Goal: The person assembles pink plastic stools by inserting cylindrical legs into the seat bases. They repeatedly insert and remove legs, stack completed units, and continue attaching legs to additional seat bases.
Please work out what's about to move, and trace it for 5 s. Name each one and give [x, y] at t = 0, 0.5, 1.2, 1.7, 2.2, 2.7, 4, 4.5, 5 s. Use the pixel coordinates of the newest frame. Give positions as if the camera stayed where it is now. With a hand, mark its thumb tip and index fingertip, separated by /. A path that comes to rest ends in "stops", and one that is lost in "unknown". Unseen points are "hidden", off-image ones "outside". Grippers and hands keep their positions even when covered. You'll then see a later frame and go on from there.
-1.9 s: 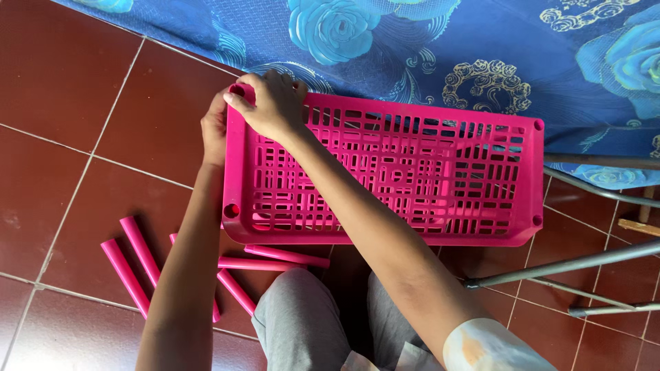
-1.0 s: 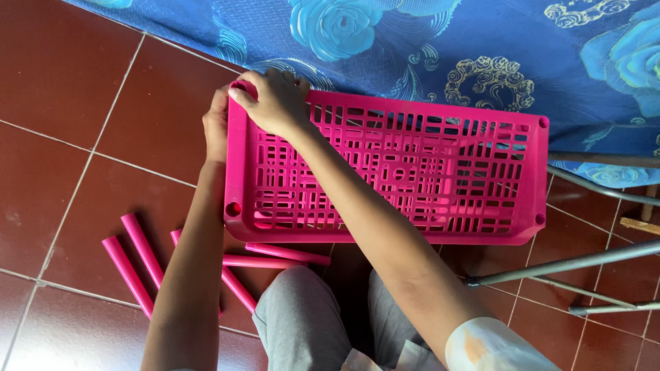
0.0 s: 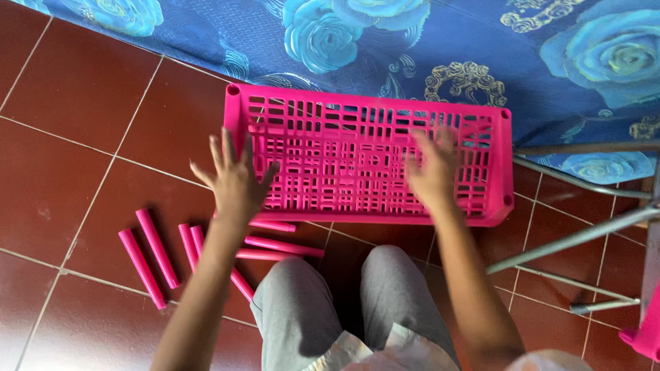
pink plastic lattice rack: [368, 157] [369, 171] [338, 167] stops
pink plastic tube leg: [284, 246] [284, 246] [284, 246] [284, 246] [284, 246] [281, 237] [441, 228] [531, 166] [438, 224]
pink plastic tube leg: [258, 224] [258, 224] [258, 224] [258, 224] [258, 224] [252, 254] outside [403, 276] [415, 254]
pink plastic tube leg: [260, 255] [260, 255] [260, 255] [260, 255] [260, 255] [254, 254] [295, 366] [362, 242] [374, 228]
left hand: [278, 166]/[249, 134] [284, 199]/[266, 168] [250, 213]/[235, 203] [248, 228]/[254, 200] [256, 268]/[263, 228] [267, 255]/[264, 236] [322, 321]/[347, 267] [388, 216]/[378, 193] [396, 193]/[383, 184]
right hand: [408, 156]/[414, 131] [475, 204]/[506, 188] [424, 240]/[452, 230] [329, 249]/[323, 239] [331, 252]/[325, 243] [330, 255]/[325, 245] [486, 233]/[504, 220] [468, 213]/[475, 194] [473, 250]/[463, 228]

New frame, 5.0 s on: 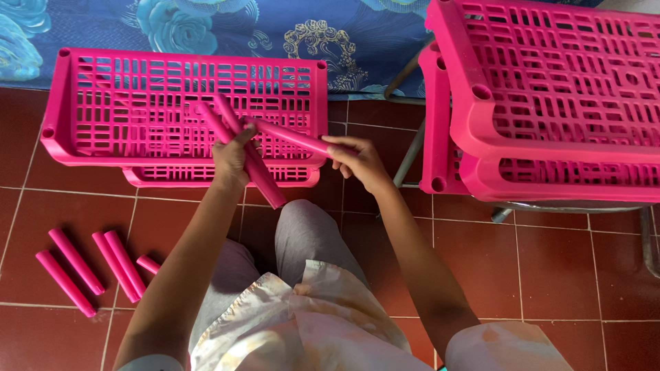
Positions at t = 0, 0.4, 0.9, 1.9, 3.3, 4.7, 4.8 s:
pink plastic tube leg: [294, 137] [321, 136] [370, 130] [325, 111] [348, 93] stops
pink plastic tube leg: [249, 150] [257, 158] [269, 157] [260, 159] [312, 22] [357, 22] [361, 22]
pink plastic tube leg: [239, 155] [246, 164] [263, 161] [255, 162] [211, 138] [208, 124] [208, 123]
left hand: [253, 124]/[246, 123] [263, 137]/[262, 138] [283, 148]/[269, 146] [274, 152]/[259, 148] [233, 119]/[230, 116] [248, 124]/[220, 89] [249, 124]/[220, 88]
right hand: [331, 150]/[325, 138] [304, 159]/[303, 132] [321, 136]/[327, 129] [312, 140]/[319, 135] [286, 84]/[294, 86] [333, 63]/[345, 60] [333, 63]/[345, 61]

